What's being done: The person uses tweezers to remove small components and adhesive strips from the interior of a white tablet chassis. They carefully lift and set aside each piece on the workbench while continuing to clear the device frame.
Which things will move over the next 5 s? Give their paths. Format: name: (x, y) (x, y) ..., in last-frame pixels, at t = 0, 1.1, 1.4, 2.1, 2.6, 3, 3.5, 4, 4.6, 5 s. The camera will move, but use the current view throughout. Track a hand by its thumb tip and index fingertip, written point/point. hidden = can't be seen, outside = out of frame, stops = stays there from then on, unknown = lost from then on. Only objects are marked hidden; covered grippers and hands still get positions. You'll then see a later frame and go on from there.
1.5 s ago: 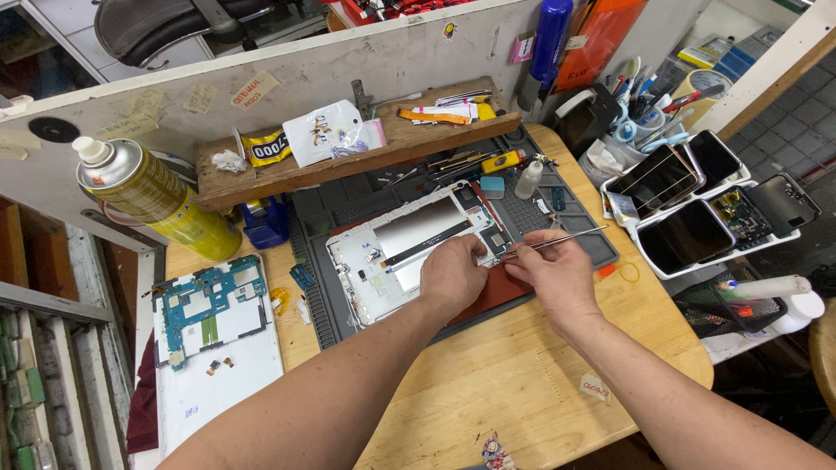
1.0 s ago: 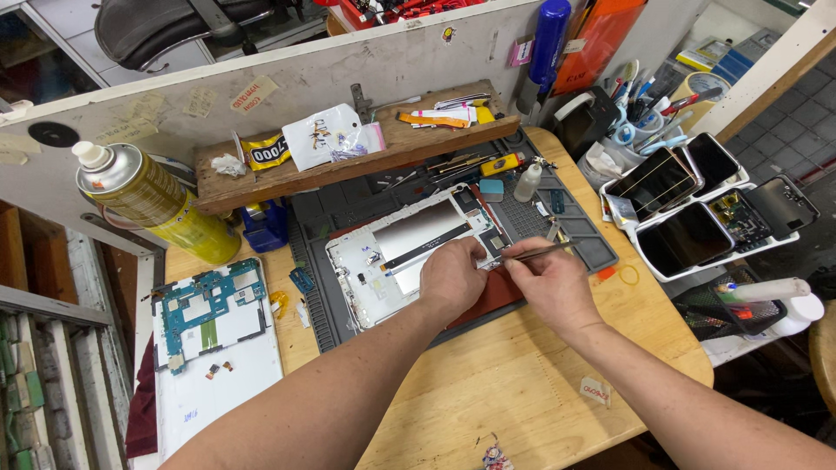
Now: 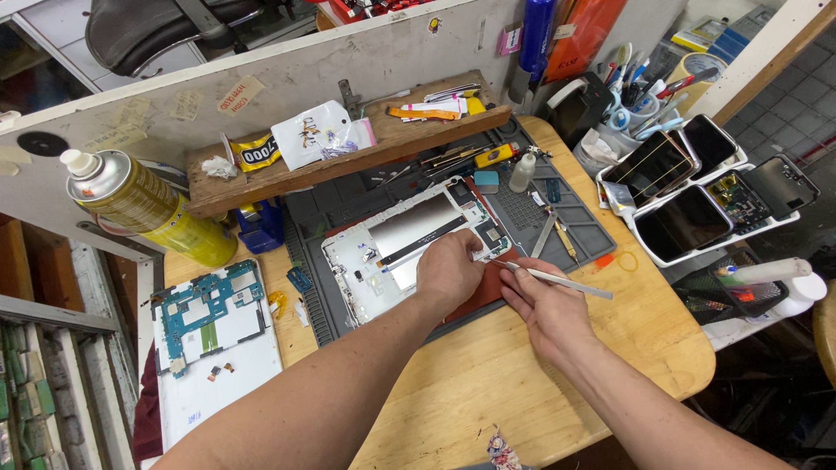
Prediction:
metal tweezers: (555, 279) (543, 272) (557, 272) (559, 262) (559, 267) (560, 269) (565, 263) (563, 264) (564, 262) (542, 250)
left hand: (481, 264)/(478, 249) (479, 261)/(477, 263) (479, 259)/(478, 261) (483, 263)/(485, 261) (482, 255)/(484, 259) (473, 244)/(470, 247) (326, 238)/(319, 224) (355, 244)/(357, 229) (325, 269)/(326, 263) (326, 275)/(336, 287)
right hand: (523, 271)/(520, 262) (519, 261)/(519, 256) (520, 261)/(520, 255) (522, 255)/(522, 250) (524, 257)/(521, 255) (529, 254)/(522, 254) (531, 250)/(525, 250) (529, 250)/(523, 251) (531, 249)/(521, 252) (520, 244)/(516, 251)

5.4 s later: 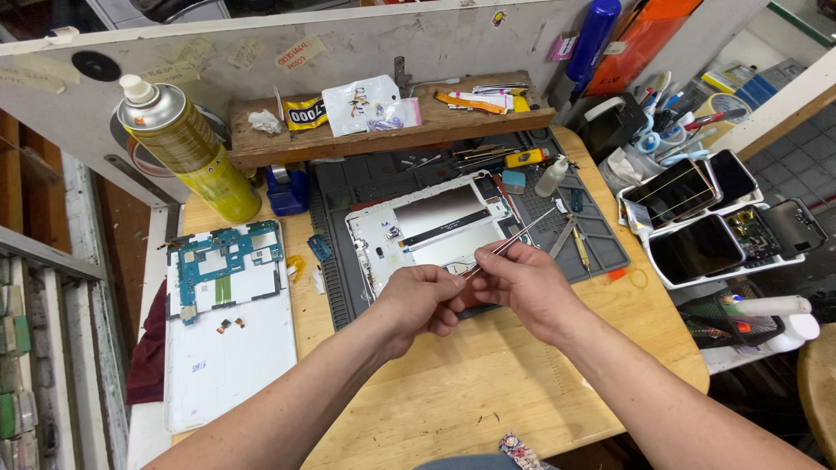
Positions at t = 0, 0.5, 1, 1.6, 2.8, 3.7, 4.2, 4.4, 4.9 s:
metal tweezers: (512, 239) (522, 266) (520, 270) (513, 266) (525, 203) (545, 205) (516, 260) (540, 240) hidden
left hand: (460, 279)/(459, 293) (479, 302)/(475, 314) (474, 299)/(472, 315) (447, 281)/(449, 298) (453, 218)/(459, 209) (479, 228)/(474, 219) (493, 252)/(486, 265) (488, 243)/(478, 254) (480, 246)/(472, 257)
right hand: (485, 254)/(479, 260) (494, 276)/(489, 284) (499, 276)/(490, 278) (488, 269)/(477, 270) (495, 207)/(495, 205) (515, 203)/(507, 212) (504, 268)/(503, 252) (545, 254)/(549, 243) (553, 245)/(572, 251)

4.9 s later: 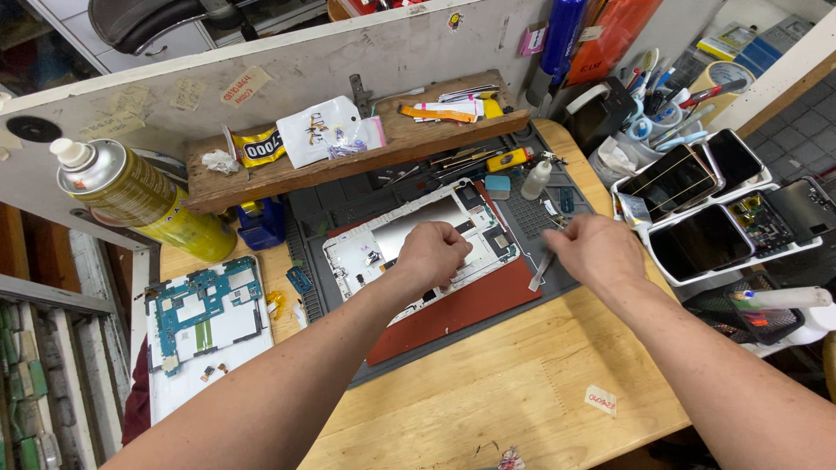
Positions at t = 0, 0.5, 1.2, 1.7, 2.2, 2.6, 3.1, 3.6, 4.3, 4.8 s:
white tablet chassis: (422, 252) (422, 252) (422, 252) (422, 252) (422, 252) (422, 252) (422, 252) (422, 252) (422, 252) (455, 236)
small clear squeeze bottle: (536, 180) (541, 180) (512, 206) (507, 206) (538, 176) (533, 192) (561, 166) (531, 173) (555, 162) (555, 162)
flat metal pry blade: (542, 270) (542, 270) (542, 270) (542, 270) (542, 270) (542, 270) (542, 270) (542, 270) (594, 210) (545, 203)
left hand: (470, 246)/(463, 257) (488, 287)/(466, 238) (478, 292)/(457, 246) (477, 294)/(457, 249) (476, 294)/(456, 247) (479, 289)/(459, 237) (478, 285)/(458, 230) (481, 288)/(462, 230) (438, 283)/(435, 243) (365, 246)/(374, 239)
right hand: (546, 237)/(568, 241) (535, 193)/(550, 174) (523, 225)/(514, 199) (521, 225)/(513, 198) (537, 182)/(542, 165) (532, 195)/(538, 178) (560, 172)/(567, 150) (532, 187)/(542, 152) (573, 246)/(578, 240) (540, 224)/(545, 231)

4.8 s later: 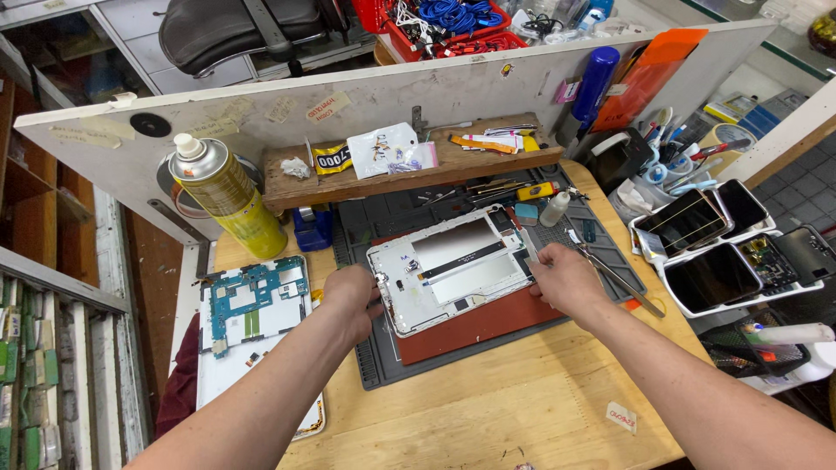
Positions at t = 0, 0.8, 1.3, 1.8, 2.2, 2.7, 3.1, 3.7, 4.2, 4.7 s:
flat metal pry blade: (530, 248) (538, 260) (540, 257) (538, 257) (537, 258) (535, 259) (561, 241) (495, 288) (484, 277) (554, 251)
left hand: (364, 274)/(373, 267) (361, 278)/(363, 282) (367, 271)/(364, 277) (366, 273)/(363, 280) (365, 271)/(364, 280) (366, 270)/(364, 279) (361, 252)/(360, 262) (458, 283)/(450, 296) (472, 267)/(462, 281) (440, 302)/(430, 309)
right hand: (531, 265)/(535, 272) (532, 279)/(533, 284) (532, 276)/(534, 281) (534, 277)/(533, 282) (534, 276)/(534, 281) (533, 276)/(533, 282) (556, 232)/(556, 246) (502, 264)/(497, 264) (484, 279)/(483, 288) (552, 258)/(549, 264)

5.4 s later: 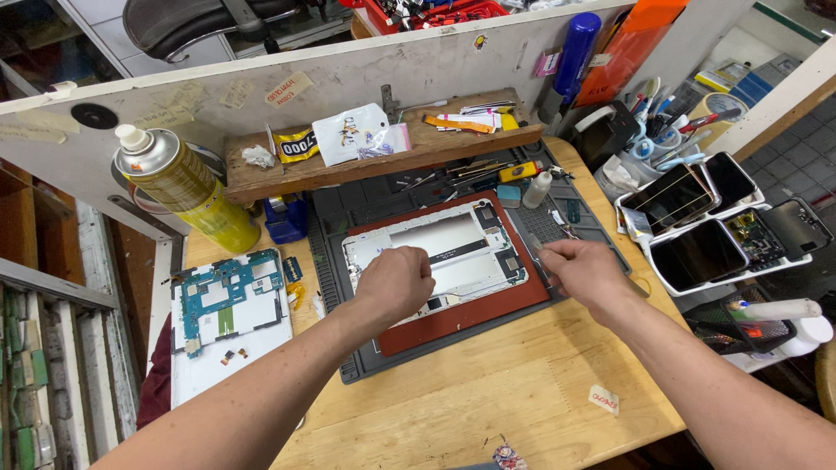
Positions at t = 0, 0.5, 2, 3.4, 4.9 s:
flat metal pry blade: (539, 251) (508, 242) (497, 251) (499, 254) (490, 243)
left hand: (421, 284)/(421, 284) (482, 278)/(466, 256) (494, 287)/(477, 229) stops
right hand: (541, 254)/(536, 255) (510, 245)/(511, 241) (502, 255)/(504, 253) (499, 257)/(512, 254) (503, 249)/(501, 243)

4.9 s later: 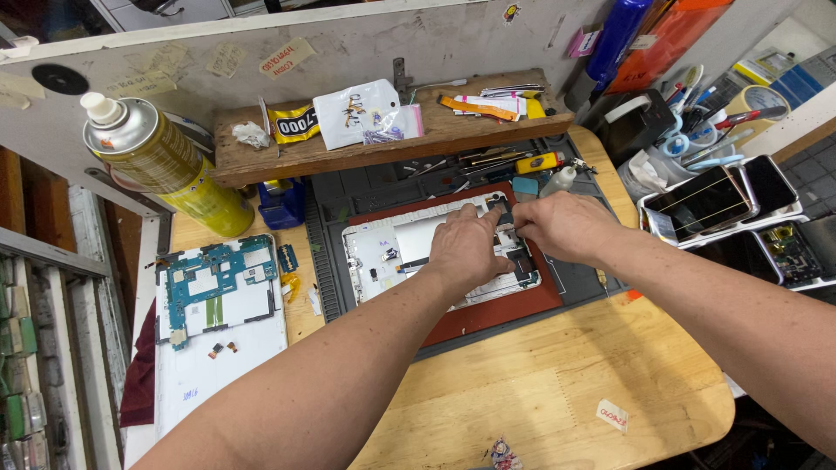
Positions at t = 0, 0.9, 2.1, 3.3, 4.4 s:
right hand: (524, 236)/(521, 229) (513, 247)/(532, 245) (531, 235)/(536, 237) (520, 235)/(525, 237) (521, 242)/(525, 236)

